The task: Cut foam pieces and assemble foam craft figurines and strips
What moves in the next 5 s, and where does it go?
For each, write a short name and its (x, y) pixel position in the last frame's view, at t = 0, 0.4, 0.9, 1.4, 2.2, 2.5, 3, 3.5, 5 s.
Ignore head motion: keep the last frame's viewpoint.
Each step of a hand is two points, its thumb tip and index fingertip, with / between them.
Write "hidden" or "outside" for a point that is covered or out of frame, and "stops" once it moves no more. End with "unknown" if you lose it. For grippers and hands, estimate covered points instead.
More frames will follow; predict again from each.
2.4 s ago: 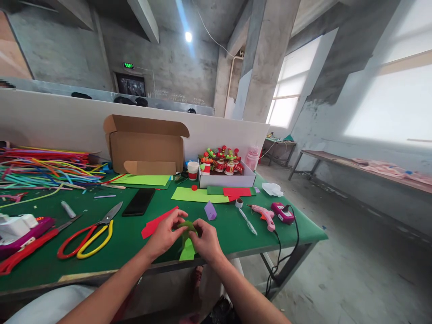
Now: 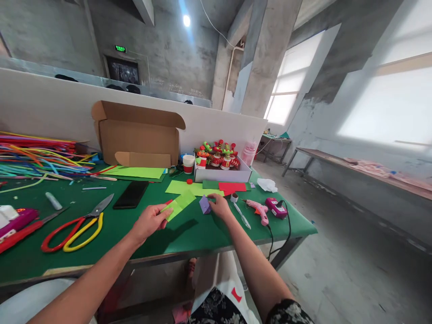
small folded lime green strip: (180, 204) (162, 202) (162, 206) (159, 205) (153, 208) (153, 207) (157, 204) (165, 208) hidden
small purple foam piece: (205, 205) (198, 206) (196, 209) (197, 208) (183, 213) (170, 224) (185, 213) (183, 214) (259, 183)
left hand: (177, 208)/(164, 221) (156, 207)/(147, 214) (148, 213)/(149, 210) (149, 214)/(152, 210) (150, 213)/(148, 212) (150, 215)/(149, 213) (152, 214)/(150, 211) (158, 217)/(153, 212) (186, 226)/(179, 231)
right hand: (210, 201)/(206, 197) (202, 209)/(192, 200) (203, 211)/(197, 207) (203, 211)/(196, 205) (189, 215)/(185, 214) (173, 219)/(175, 221) (186, 210)/(185, 209) (184, 210)/(184, 211) (259, 179)/(259, 180)

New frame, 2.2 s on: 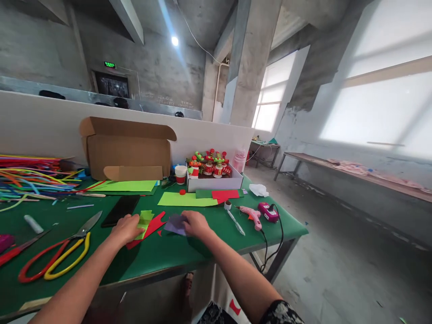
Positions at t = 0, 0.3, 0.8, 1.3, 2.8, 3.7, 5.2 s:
small folded lime green strip: (144, 222) (145, 221) (148, 218) (157, 222) hidden hidden (239, 192)
small purple foam piece: (175, 225) (162, 237) (177, 224) (176, 226) (249, 188) (246, 195) (246, 195)
crumpled white tissue: (259, 190) (259, 190) (259, 190) (259, 190) (259, 190) (259, 190) (267, 181)
left hand: (141, 228)/(139, 227) (141, 229)/(140, 228) (143, 229)/(141, 226) (149, 231)/(144, 227) (179, 237)/(172, 244) (136, 201)/(133, 205) (150, 213)/(144, 219)
right hand: (182, 226)/(178, 225) (165, 232)/(168, 234) (178, 221)/(177, 221) (176, 221)/(176, 222) (250, 184)/(250, 185) (147, 249)/(156, 226) (266, 179)/(270, 175)

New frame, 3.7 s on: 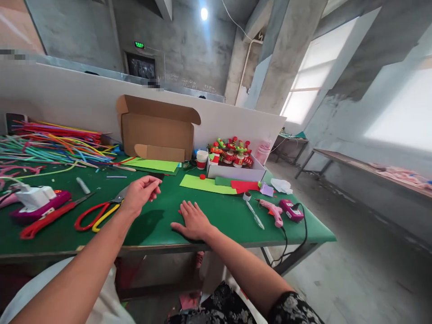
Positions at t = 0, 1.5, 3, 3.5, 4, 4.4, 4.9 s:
crumpled white tissue: (281, 186) (294, 179) (269, 174) (265, 174) (268, 176) (271, 178) (271, 178)
left hand: (163, 180)/(160, 183) (175, 194)/(168, 198) (186, 213)/(182, 220) (188, 214)/(183, 223) (188, 213)/(184, 221) (187, 212)/(185, 220) (187, 211)/(186, 218)
right hand: (169, 225)/(177, 206) (294, 177)/(298, 173) (263, 174)/(262, 175) (261, 175)/(260, 174) (265, 168)/(261, 174) (285, 162)/(275, 167) (246, 168)/(239, 177)

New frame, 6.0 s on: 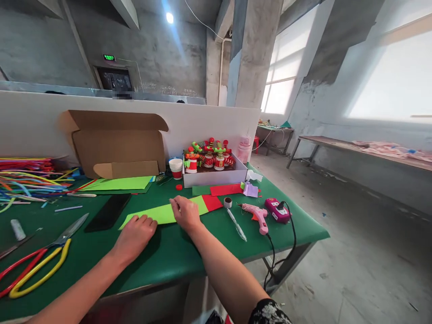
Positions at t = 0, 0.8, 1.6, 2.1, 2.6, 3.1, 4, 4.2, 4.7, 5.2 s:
long lime green foam strip: (164, 213) (155, 225) (155, 212) (154, 205) (151, 207) (156, 216) (147, 223) stops
long red foam strip: (212, 202) (185, 221) (178, 223) (184, 210) (201, 204) stops
long dark green foam strip: (201, 191) (201, 191) (201, 191) (201, 191) (198, 189) (202, 170) (155, 250) (181, 247) (170, 254) (170, 254)
left hand: (148, 224)/(152, 229) (139, 241)/(142, 250) (131, 232)/(136, 234) (122, 229)/(129, 229) (121, 227)/(127, 229) (140, 232)/(148, 238) (132, 260)/(131, 255) (133, 252)/(130, 255) (124, 235)/(126, 246) (119, 248)/(117, 259)
right hand: (167, 204)/(169, 209) (205, 223)/(201, 216) (164, 250)/(160, 243) (187, 205)/(185, 203) (196, 184)/(198, 178) (206, 169)/(202, 170) (149, 253)/(138, 260) (141, 259)/(136, 241) (131, 296)/(140, 257) (131, 299)/(139, 258)

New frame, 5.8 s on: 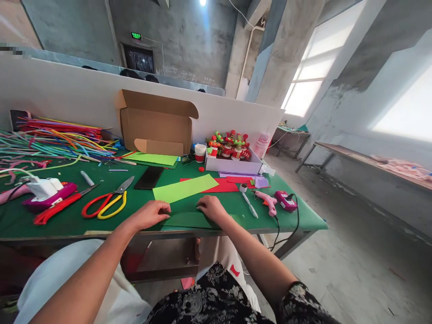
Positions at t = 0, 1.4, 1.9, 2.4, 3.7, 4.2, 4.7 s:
left hand: (170, 216)/(167, 218) (173, 214)/(166, 218) (172, 214)/(165, 217) (172, 214)/(164, 217) (176, 212)/(167, 217) (175, 211)/(172, 217) (182, 262)/(164, 291)
right hand: (200, 206)/(196, 206) (288, 280)/(290, 291) (199, 235)/(211, 213) (222, 226)/(233, 213) (176, 224)/(179, 205) (178, 220)/(175, 205) (182, 272)/(172, 267)

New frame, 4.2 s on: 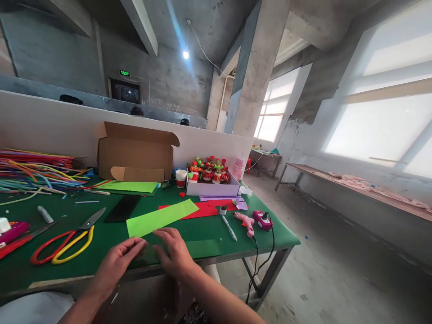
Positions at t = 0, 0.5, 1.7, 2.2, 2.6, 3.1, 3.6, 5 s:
red utility knife: (15, 246) (15, 246) (15, 246) (11, 244) (37, 243) (107, 252) (106, 268) (107, 270)
left hand: (148, 240)/(144, 249) (152, 298)/outside (46, 242)/(49, 247) (18, 245)/(2, 250) (22, 258)/(34, 238) (85, 265)/(107, 249) (85, 281)/(111, 262) (82, 282)/(114, 263)
right hand: (151, 251)/(150, 235) (152, 312)/(140, 308) (182, 251)/(180, 255) (164, 251)/(166, 234) (163, 240)/(163, 225) (159, 238)/(161, 225) (156, 243)/(156, 226) (157, 242)/(149, 237)

